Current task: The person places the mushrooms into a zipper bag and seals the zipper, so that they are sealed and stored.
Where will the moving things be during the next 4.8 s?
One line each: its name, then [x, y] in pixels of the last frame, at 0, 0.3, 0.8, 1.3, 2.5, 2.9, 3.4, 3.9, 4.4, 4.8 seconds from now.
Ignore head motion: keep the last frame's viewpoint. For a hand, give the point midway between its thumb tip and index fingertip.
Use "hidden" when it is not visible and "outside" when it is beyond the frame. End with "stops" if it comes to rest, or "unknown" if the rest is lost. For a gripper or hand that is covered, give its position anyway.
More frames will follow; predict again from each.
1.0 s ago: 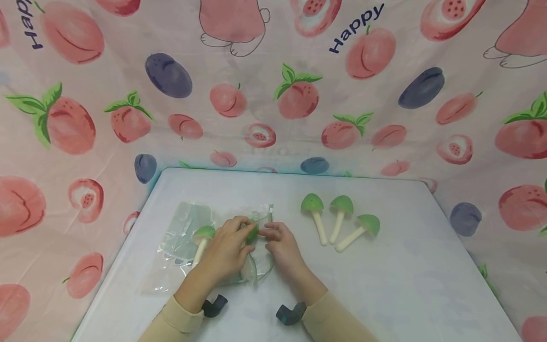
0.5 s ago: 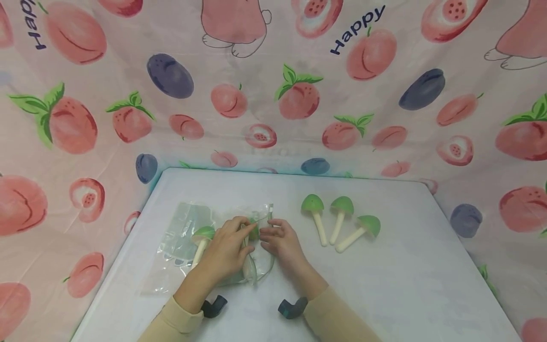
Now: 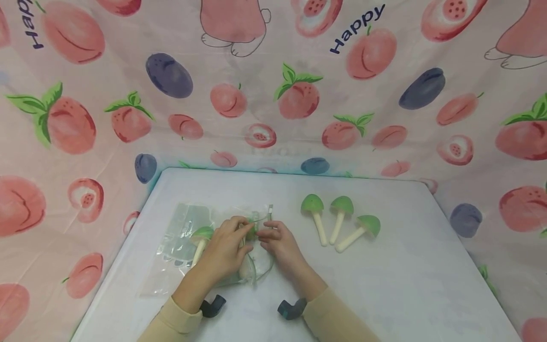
right hand: [265, 232] [262, 234] [263, 234] [265, 234] [288, 225] [296, 222] [305, 216] [315, 209] [321, 204] [323, 203]

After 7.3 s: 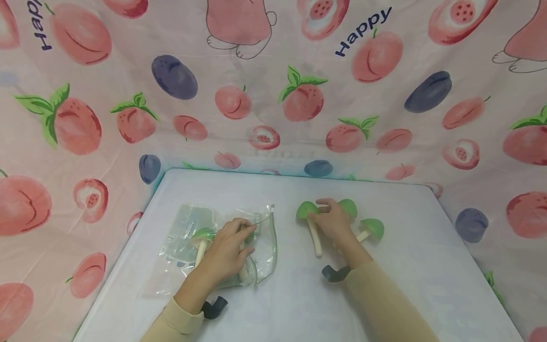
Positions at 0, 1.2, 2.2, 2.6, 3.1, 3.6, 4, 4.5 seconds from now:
green-capped toy mushroom: [310, 222] [300, 229] [293, 234] [289, 234] [282, 236] [276, 237] [272, 239] [268, 243]
right hand: [314, 207] [306, 213] [301, 218] [299, 219] [292, 223] [288, 225] [285, 228] [280, 233]

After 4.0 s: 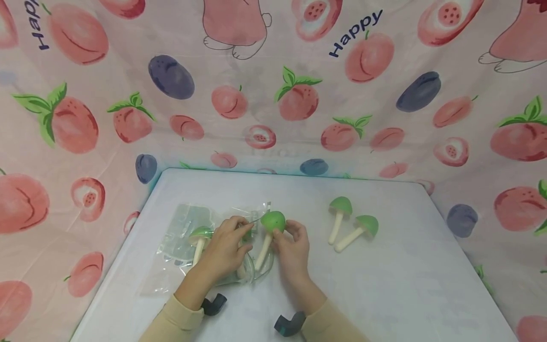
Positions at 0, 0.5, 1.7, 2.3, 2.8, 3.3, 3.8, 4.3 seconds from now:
green-capped toy mushroom: [269, 234] [265, 238] [261, 240] [261, 240] [259, 238] [257, 236] stops
right hand: [281, 226] [277, 231] [273, 230] [276, 230] [275, 232] [272, 234] [268, 232] [270, 229]

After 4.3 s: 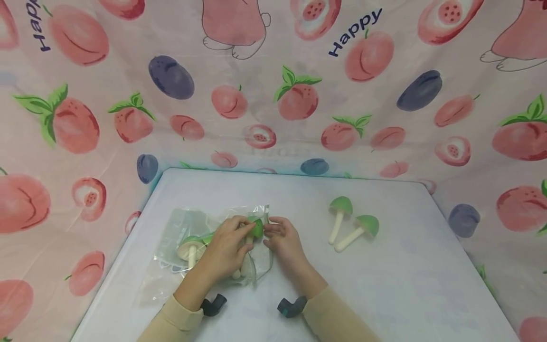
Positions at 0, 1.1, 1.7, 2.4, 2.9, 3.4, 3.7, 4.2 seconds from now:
green-capped toy mushroom: [254, 235] [248, 233] [245, 226] stops
right hand: [270, 229] [265, 232] [262, 234] [269, 233] [279, 230] [291, 230] [299, 225] [310, 219]

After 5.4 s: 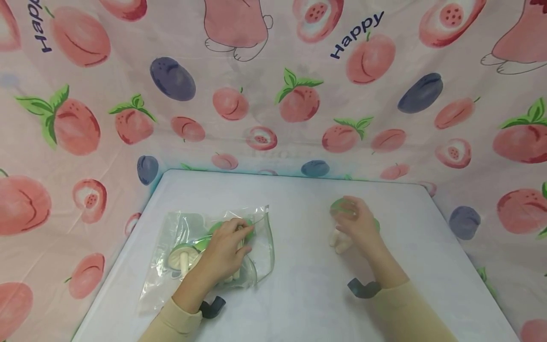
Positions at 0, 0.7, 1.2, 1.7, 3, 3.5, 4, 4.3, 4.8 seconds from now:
green-capped toy mushroom: [338, 217] [338, 217] [338, 217] [340, 217] [335, 218] [331, 219] [325, 221] [320, 223] [312, 226]
right hand: [341, 205] [349, 201] [351, 199] [350, 199] [342, 202] [337, 202] [332, 205] [328, 207] [319, 210]

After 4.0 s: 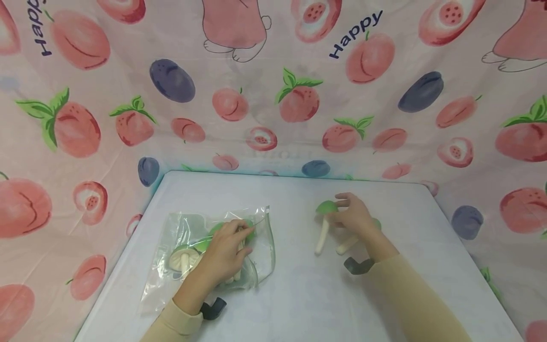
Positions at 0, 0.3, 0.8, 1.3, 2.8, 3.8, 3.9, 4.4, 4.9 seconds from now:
green-capped toy mushroom: [326, 221] [321, 223] [312, 227] [303, 229] [278, 234] [267, 241] [266, 241] [262, 241] [262, 246]
right hand: [332, 205] [328, 207] [320, 210] [312, 212] [289, 223] [277, 230] [276, 230] [272, 231] [273, 236]

